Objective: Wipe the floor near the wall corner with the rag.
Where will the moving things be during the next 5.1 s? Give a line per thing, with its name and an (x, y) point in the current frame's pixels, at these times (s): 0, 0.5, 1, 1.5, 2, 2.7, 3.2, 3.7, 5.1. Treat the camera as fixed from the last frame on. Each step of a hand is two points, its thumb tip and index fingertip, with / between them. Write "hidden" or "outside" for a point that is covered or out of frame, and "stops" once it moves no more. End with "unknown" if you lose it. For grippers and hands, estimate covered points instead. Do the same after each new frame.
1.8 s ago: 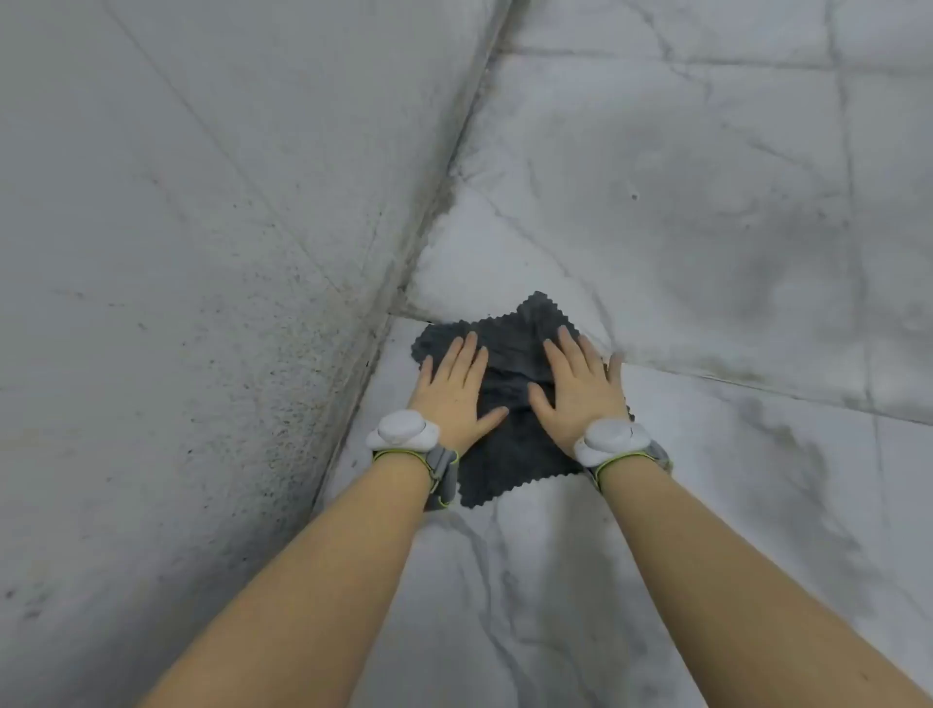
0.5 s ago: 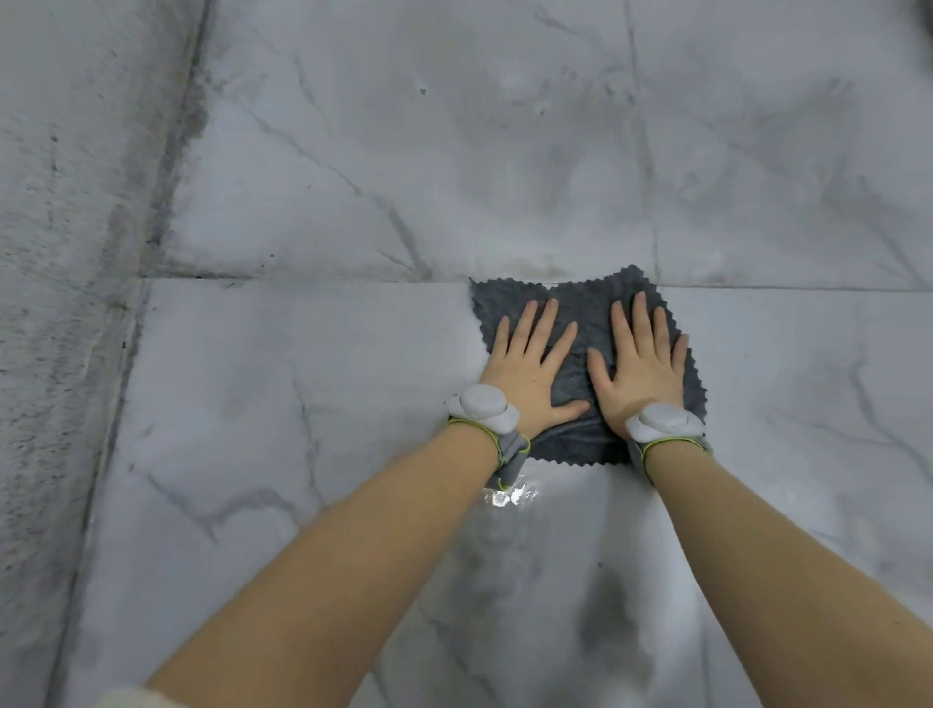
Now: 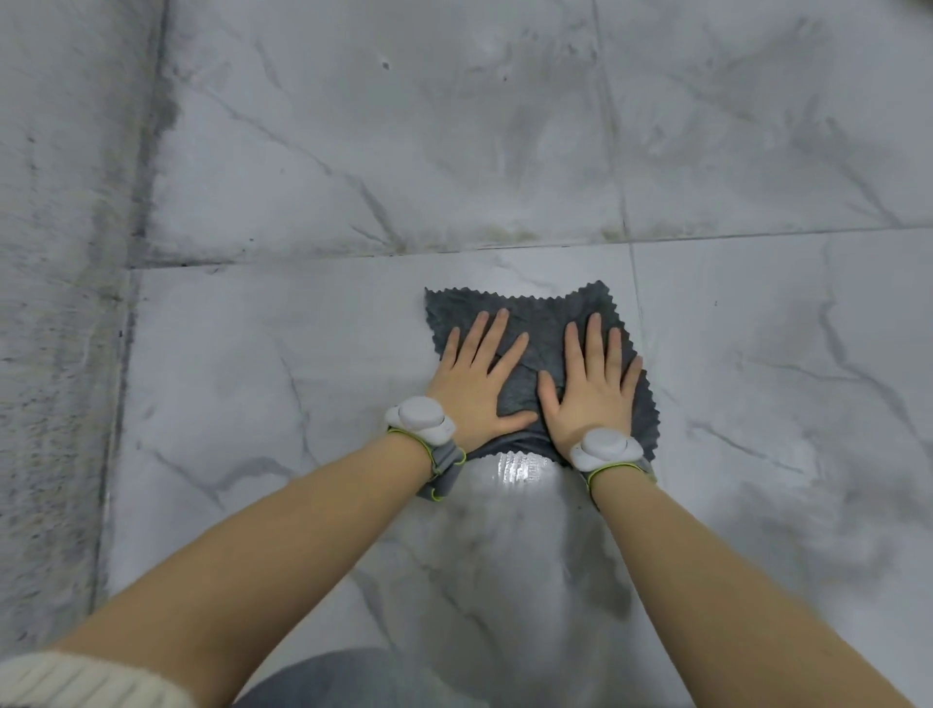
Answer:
dark gray rag with zigzag edges: (536, 374) (438, 424) (324, 464) (351, 500) (433, 496) (537, 393) (579, 406) (574, 496) (382, 500)
left hand: (531, 412)/(518, 333) (436, 461)/(413, 384) (327, 502)/(291, 429) (353, 538)/(326, 464) (437, 536)/(415, 454) (536, 415)/(517, 337) (576, 430)/(564, 350) (563, 528)/(561, 439) (381, 524)/(356, 441)
right hand: (544, 373)/(574, 325) (444, 418)/(468, 364) (330, 463)/(346, 403) (360, 508)/(378, 447) (440, 492)/(466, 430) (541, 377)/(561, 321) (587, 408)/(614, 357) (580, 509)/(615, 456) (391, 497)/(408, 434)

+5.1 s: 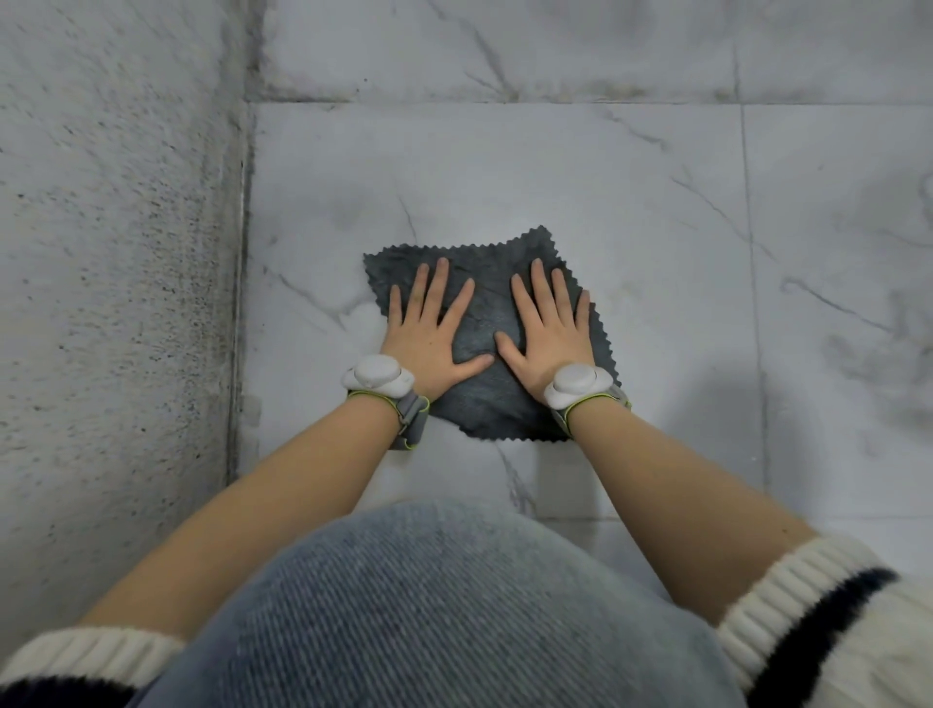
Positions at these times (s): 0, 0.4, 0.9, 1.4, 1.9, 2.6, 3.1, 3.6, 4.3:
dark gray rag with zigzag edges: (490, 336) (496, 354) (477, 344) (453, 266) (518, 190) (668, 252) (677, 360) (628, 424) (499, 368)
left hand: (490, 355)/(468, 279) (494, 382)/(468, 312) (477, 360)/(447, 290) (458, 278)/(428, 206) (528, 201)/(501, 129) (661, 279)/(660, 202) (660, 390)/(668, 309) (611, 459)/(619, 375) (493, 388)/(476, 312)
right hand: (498, 333)/(516, 276) (507, 358)/(527, 303) (478, 342)/(495, 272) (460, 239)/(473, 187) (530, 161)/(548, 113) (681, 244)/(712, 205) (681, 362)/(720, 327) (633, 427)/(673, 389) (501, 352)/(528, 301)

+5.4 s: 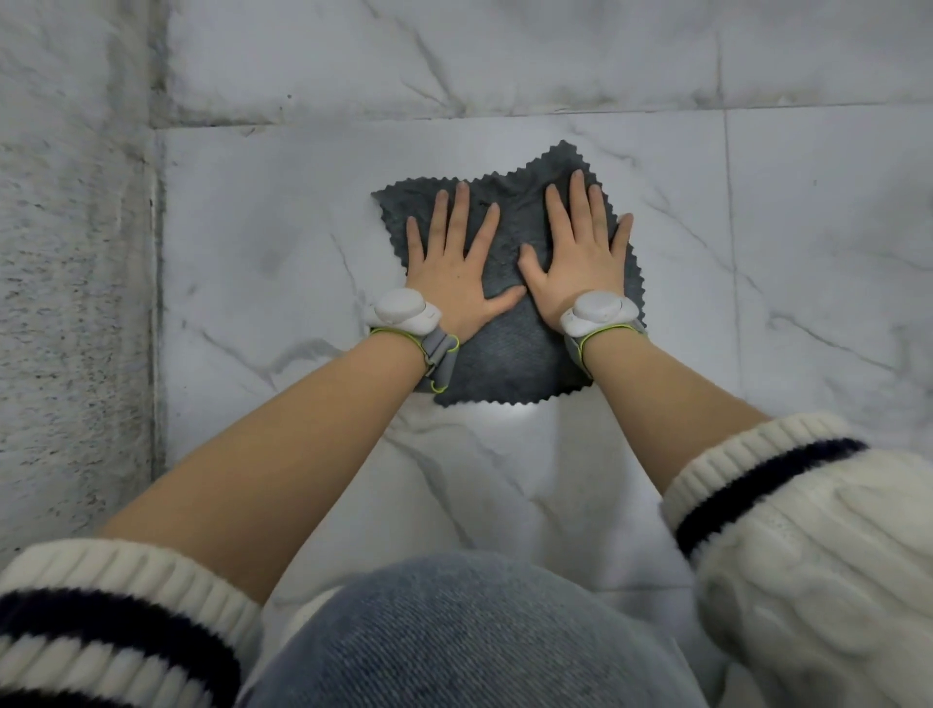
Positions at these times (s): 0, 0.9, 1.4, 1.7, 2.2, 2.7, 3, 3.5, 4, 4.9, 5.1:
dark gray rag with zigzag edges: (510, 280) (777, 222) (839, 205) (847, 206) (814, 211) (826, 247) (843, 331) (853, 364) (840, 367) (897, 366) (898, 368)
left hand: (520, 285)/(490, 205) (785, 229)/(772, 144) (840, 184)/(841, 81) (855, 194)/(855, 94) (803, 222)/(805, 128) (817, 276)/(814, 186) (828, 368)/(831, 276) (837, 408)/(847, 319) (832, 402)/(871, 317) (900, 386)/outside (899, 392)/outside
right hand: (527, 245)/(552, 185) (800, 195)/(834, 139) (877, 142)/(900, 97) (894, 169)/(909, 130) (830, 175)/(872, 118) (843, 236)/(881, 186) (859, 319)/(896, 272) outside (861, 348)/(890, 302) outside outside

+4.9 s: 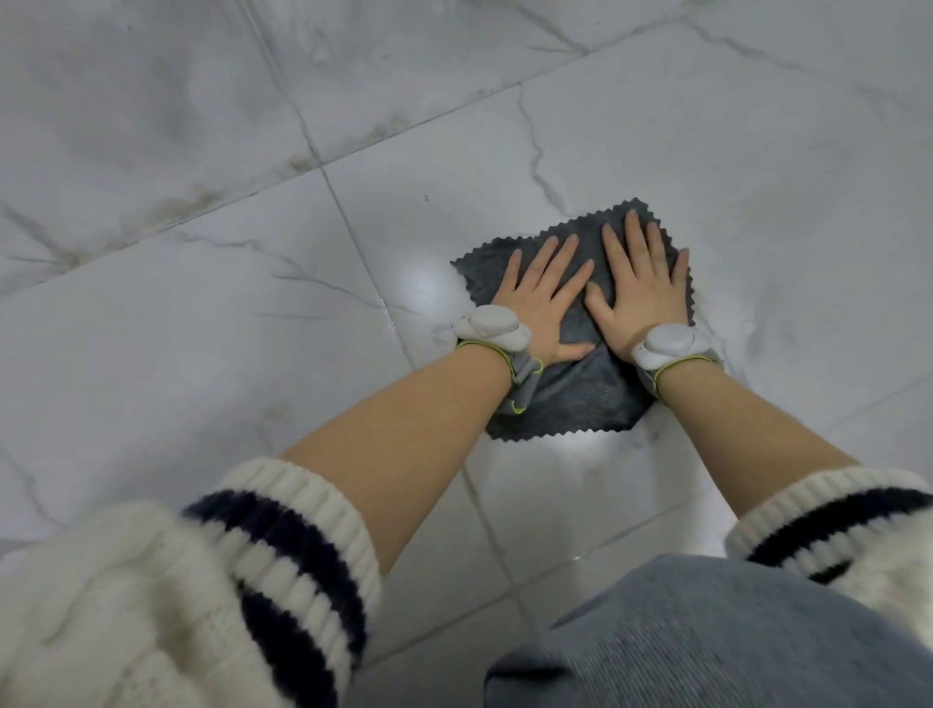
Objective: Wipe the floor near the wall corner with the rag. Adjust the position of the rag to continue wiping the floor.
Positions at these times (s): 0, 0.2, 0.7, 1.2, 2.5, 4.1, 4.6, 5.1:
dark gray rag with zigzag edges: (580, 324) (580, 326) (587, 398) (607, 424) (659, 296) (579, 224) (586, 211) (581, 207)
left hand: (585, 343)/(584, 260) (585, 349)/(585, 266) (591, 439)/(595, 353) (605, 467)/(609, 375) (658, 315)/(670, 232) (459, 201)/(441, 164) unknown
right hand: (590, 284)/(607, 230) (590, 291)/(608, 238) (599, 384)/(621, 327) (616, 401)/(639, 344) (670, 258)/(699, 211) (561, 152)/(578, 103) (591, 117)/(600, 111) (646, 46)/(647, 44)

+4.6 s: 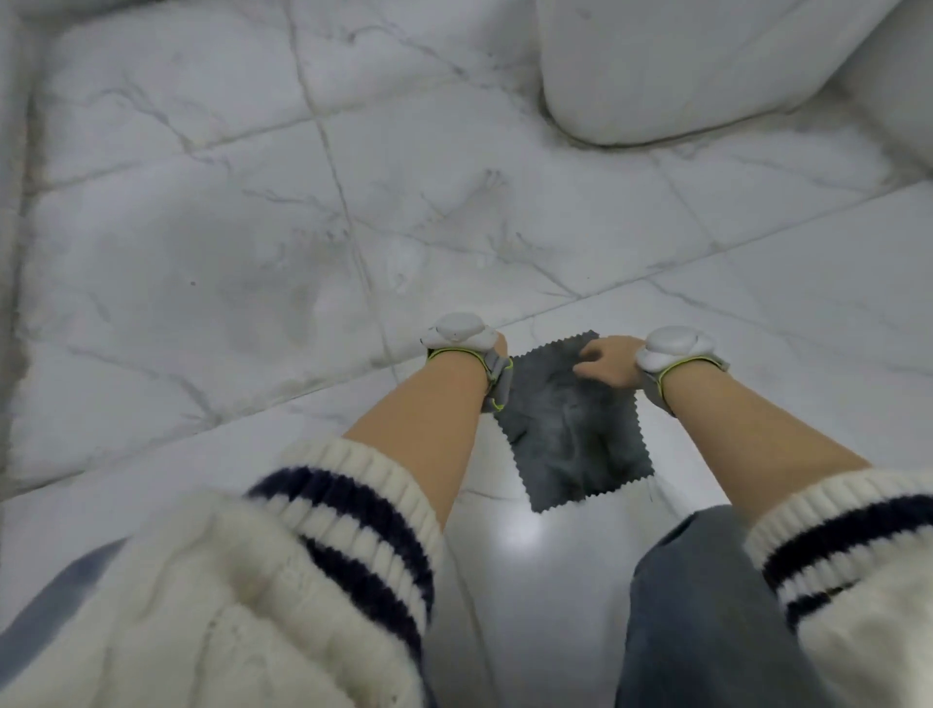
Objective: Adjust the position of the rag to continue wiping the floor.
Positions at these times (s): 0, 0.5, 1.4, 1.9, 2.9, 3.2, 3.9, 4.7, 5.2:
dark gray rag with zigzag edges: (571, 420) (569, 417) (560, 418) (558, 410) (612, 379) (639, 346) (732, 365) (725, 451) (649, 458)
right hand: (573, 366)/(582, 354) (608, 327)/(613, 317) (582, 392)/(587, 359) (572, 401)/(576, 362) (633, 351)/(650, 323) (657, 322)/(673, 293) (754, 351)/(779, 328) (746, 446)/(784, 427) (667, 449)/(696, 421)

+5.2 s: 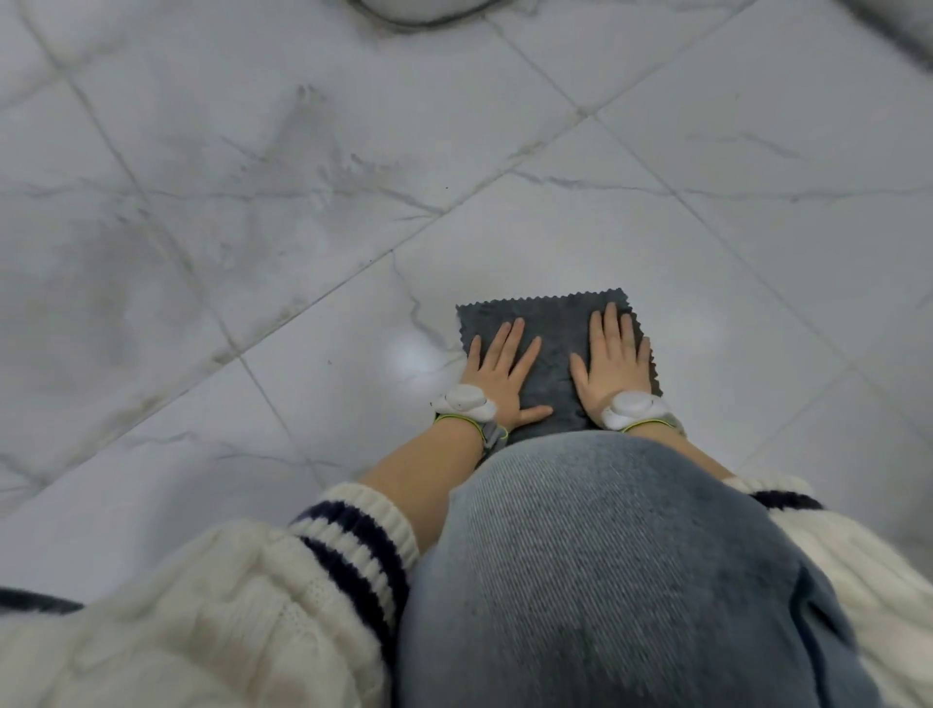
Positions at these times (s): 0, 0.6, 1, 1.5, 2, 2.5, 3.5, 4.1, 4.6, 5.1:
dark gray rag with zigzag edges: (557, 371) (551, 368) (552, 345) (551, 335) (551, 365) (552, 374) (698, 324) (725, 364) (650, 366) (593, 324)
left hand: (548, 406)/(535, 336) (540, 398)/(529, 327) (542, 365)/(532, 300) (547, 354)/(531, 290) (548, 397)/(529, 328) (547, 405)/(531, 336) (683, 346)/(679, 281) (701, 393)/(708, 327) (631, 395)/(632, 327) (578, 333)/(568, 269)
right hand: (574, 355)/(599, 315) (570, 352)/(590, 306) (569, 330)/(590, 286) (572, 320)/(591, 278) (569, 358)/(588, 313) (565, 363)/(588, 317) (717, 302)/(755, 274) (748, 360)/(795, 337) (668, 355)/(712, 327) (601, 284)/(632, 244)

